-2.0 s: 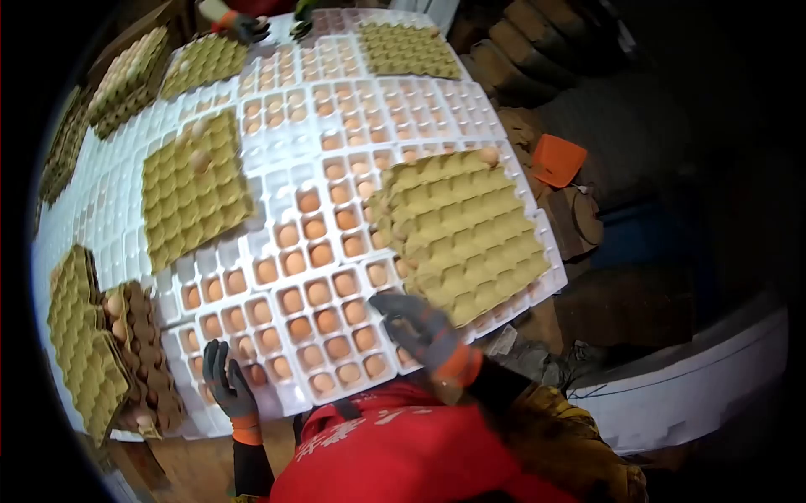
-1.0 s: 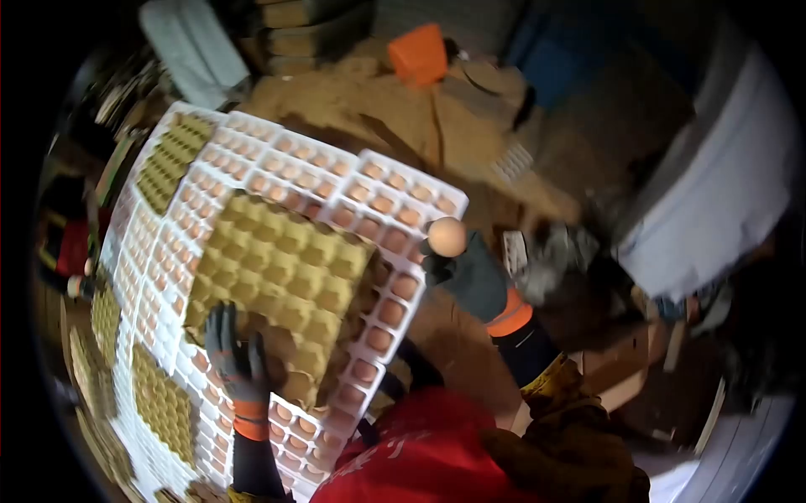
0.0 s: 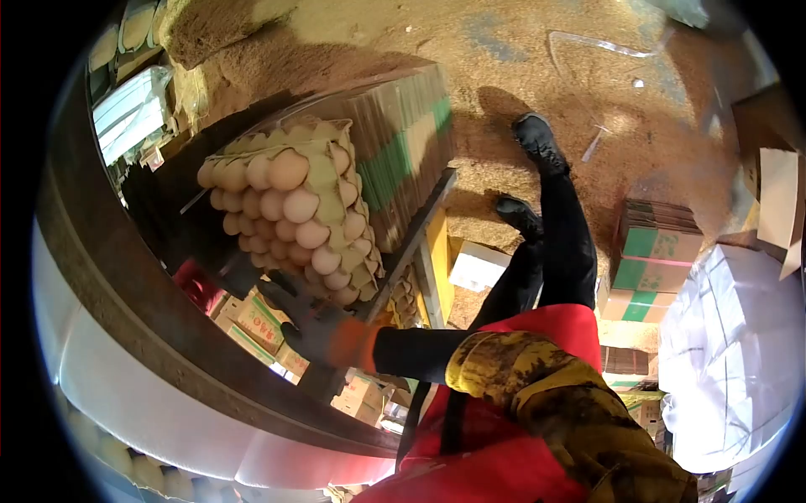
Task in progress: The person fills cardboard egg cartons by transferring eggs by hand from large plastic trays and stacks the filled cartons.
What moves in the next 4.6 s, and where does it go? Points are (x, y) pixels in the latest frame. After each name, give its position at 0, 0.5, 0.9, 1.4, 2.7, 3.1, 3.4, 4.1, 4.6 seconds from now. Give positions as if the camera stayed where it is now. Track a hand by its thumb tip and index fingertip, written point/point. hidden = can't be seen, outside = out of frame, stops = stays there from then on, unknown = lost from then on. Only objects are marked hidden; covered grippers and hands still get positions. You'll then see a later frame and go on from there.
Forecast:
empty cardboard egg tray: hidden hidden hidden hidden (144, 394) (208, 471) outside (339, 490) (344, 482)
left hand: (228, 440)/(222, 424) (229, 433)/(225, 419) (233, 436)/(228, 422) (233, 439)/(226, 425) (219, 500)/(222, 471) outside outside outside outside/(389, 498)
right hand: (289, 325)/(266, 282) (255, 325)/(238, 302) (307, 343)/(285, 318) (281, 318)/(272, 285) unknown

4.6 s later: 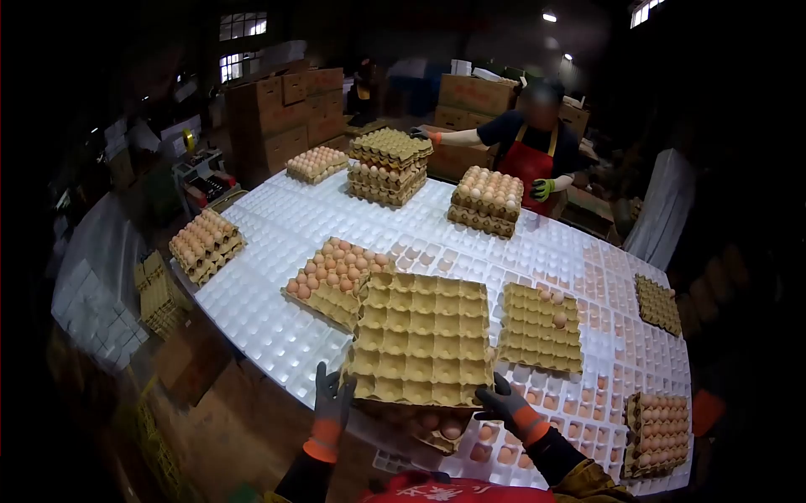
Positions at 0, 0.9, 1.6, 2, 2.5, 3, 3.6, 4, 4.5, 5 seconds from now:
empty cardboard egg tray: (421, 340) (330, 248) (356, 272) stops
cardboard tray with three eggs: (542, 327) (542, 327) (542, 327) (539, 331) (583, 320) (654, 366) stops
brown egg: hidden hidden hidden hidden hidden (654, 457) (654, 457) (671, 448) (675, 438) hidden
brown egg: hidden hidden hidden hidden hidden (646, 444) (646, 444) (646, 444) (644, 439) (611, 413)
brown egg: hidden hidden hidden hidden hidden (654, 443) (654, 443) (654, 443) (662, 439) (634, 408)
left hand: (348, 382)/(325, 364) (306, 285)/(304, 267) (521, 368)/(512, 365) (513, 355)/(504, 355) (568, 360)/(566, 350) (651, 391)/(647, 385) (650, 461)/(657, 444) (651, 450)/(652, 440) (651, 445)/(648, 432) (650, 436)/(653, 423)
right hand: (478, 398)/(481, 377) (536, 431)/(536, 415) (589, 364)/(590, 356) (569, 345)/(571, 351) (613, 342)/(615, 338) (677, 374)/(679, 368) (674, 454)/(673, 445) (678, 451)/(677, 440) (676, 439)/(674, 427) (662, 433)/(664, 420)

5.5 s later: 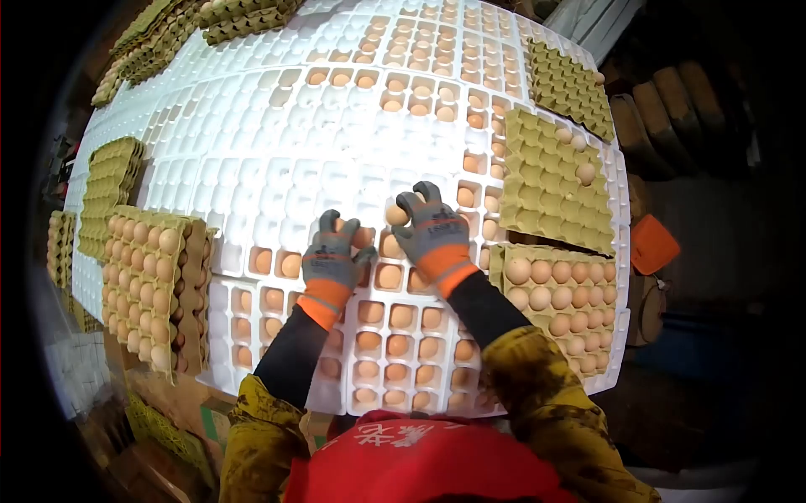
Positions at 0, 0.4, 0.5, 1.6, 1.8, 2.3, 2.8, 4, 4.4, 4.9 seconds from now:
brown egg: (398, 214) (395, 181) (395, 181) hidden hidden hidden hidden hidden hidden hidden
brown egg: hidden hidden hidden (517, 325) (494, 314) (428, 280) (358, 242) hidden hidden hidden
brown egg: hidden hidden hidden (580, 311) (580, 311) (581, 309) (570, 248) hidden hidden hidden
left hand: (366, 249)/(354, 225) (370, 200)/(369, 172) (365, 179)/(369, 156) (533, 314)/(534, 296) (547, 315)/(559, 291) (553, 283)/(558, 258) (371, 254)/(354, 230) (295, 238)/(293, 214) (469, 345)/(481, 322) (563, 386)/(574, 369)
right hand: (402, 231)/(407, 203) (413, 170)/(411, 156) (422, 168)/(420, 149) (620, 343)/(613, 329) (571, 364)/(572, 346) (594, 329)/(596, 307) (574, 264)/(570, 240) (399, 165)/(395, 146) (628, 344)/(631, 324) (587, 386)/(592, 362)

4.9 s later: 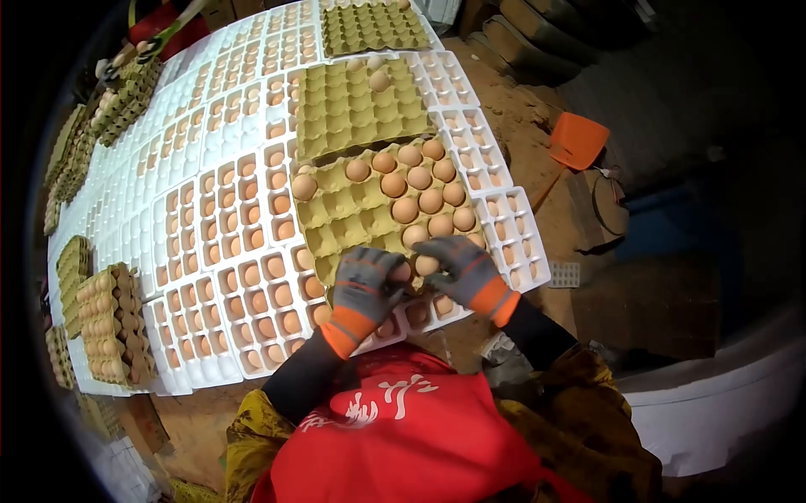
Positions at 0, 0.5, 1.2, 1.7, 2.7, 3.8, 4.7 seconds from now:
brown egg: (399, 270) hidden hidden (194, 170) hidden hidden hidden
brown egg: (427, 263) (425, 232) hidden hidden hidden hidden hidden
brown egg: hidden hidden (397, 169) (228, 146) hidden hidden hidden
left hand: (398, 282)/(396, 257) (403, 213)/(402, 185) (357, 177)/(359, 159) (194, 173)/(186, 163) (226, 110)/(224, 96) (440, 224)/(440, 211) (436, 198)/(436, 191)
right hand: (434, 274)/(424, 243) (435, 242)/(432, 211) (402, 176)/(402, 151) (228, 152)/(235, 132) (263, 82)/(272, 71) (518, 248)/(513, 223) (466, 208)/(463, 179)

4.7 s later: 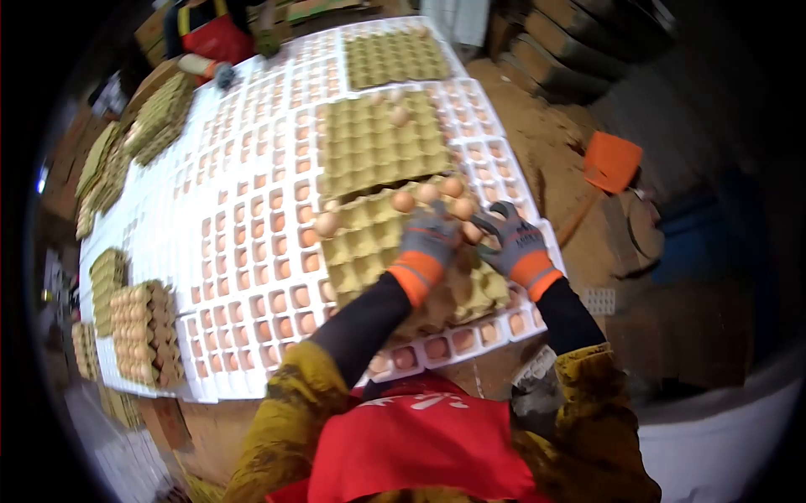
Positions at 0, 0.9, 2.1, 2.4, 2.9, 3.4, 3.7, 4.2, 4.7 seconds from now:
brown egg: hidden hidden hidden hidden (484, 197) (402, 193) (347, 192) (263, 196) hidden
brown egg: (452, 187) (452, 187) (452, 187) (452, 187) (452, 187) (467, 175) (387, 181) (259, 202) hidden
brown egg: (427, 194) (427, 194) (427, 194) (427, 194) (427, 194) (429, 195) (382, 199) (185, 282) hidden
left hand: (453, 238)/(453, 231) (201, 205)/(198, 196) (197, 252)/(190, 238) (260, 242)/(257, 222) (446, 232)/(446, 209) (414, 205)/(413, 184) (364, 198)/(370, 195) (186, 279)/(178, 277) (173, 257)/(170, 248)
right hand: (482, 248)/(479, 220) (234, 172)/(238, 159) (184, 196)/(183, 184) (318, 219)/(312, 198) (481, 206)/(484, 183) (474, 179)/(468, 157) (439, 199)/(426, 172) (252, 210)/(253, 189) (180, 251)/(178, 243)

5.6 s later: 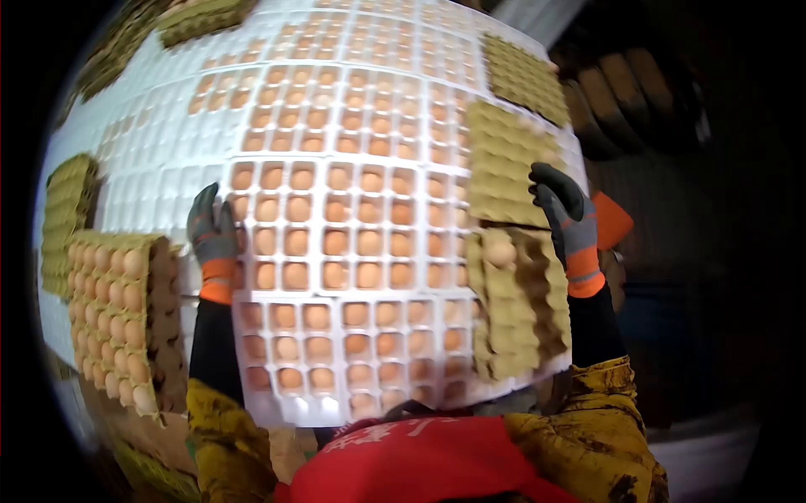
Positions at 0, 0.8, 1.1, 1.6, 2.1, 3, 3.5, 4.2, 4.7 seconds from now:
cardboard egg tray: (519, 302) (519, 302) (519, 302) (524, 297) (522, 294) (504, 440) (488, 360) (467, 315) (456, 332)
large brown egg: (500, 251) (569, 273) (576, 328) (577, 306) (548, 267) (524, 452) (485, 338) (454, 274) hidden
left hand: (227, 206)/(220, 187) (457, 365)/(453, 343) (481, 352)/(480, 331) (508, 342)/(496, 322) (511, 355)/(508, 328) (475, 417)/(503, 392) (459, 400)/(495, 386) (451, 398)/(489, 385) (465, 400)/(496, 389)
right hand: (538, 193)/(533, 172) (603, 300)/(589, 273) (605, 342)/(589, 327) (592, 330)/(607, 311) (586, 299)/(585, 296) (507, 482)/(510, 481) (477, 394)/(484, 390) (443, 341)/(442, 339) (442, 348)/(441, 344)

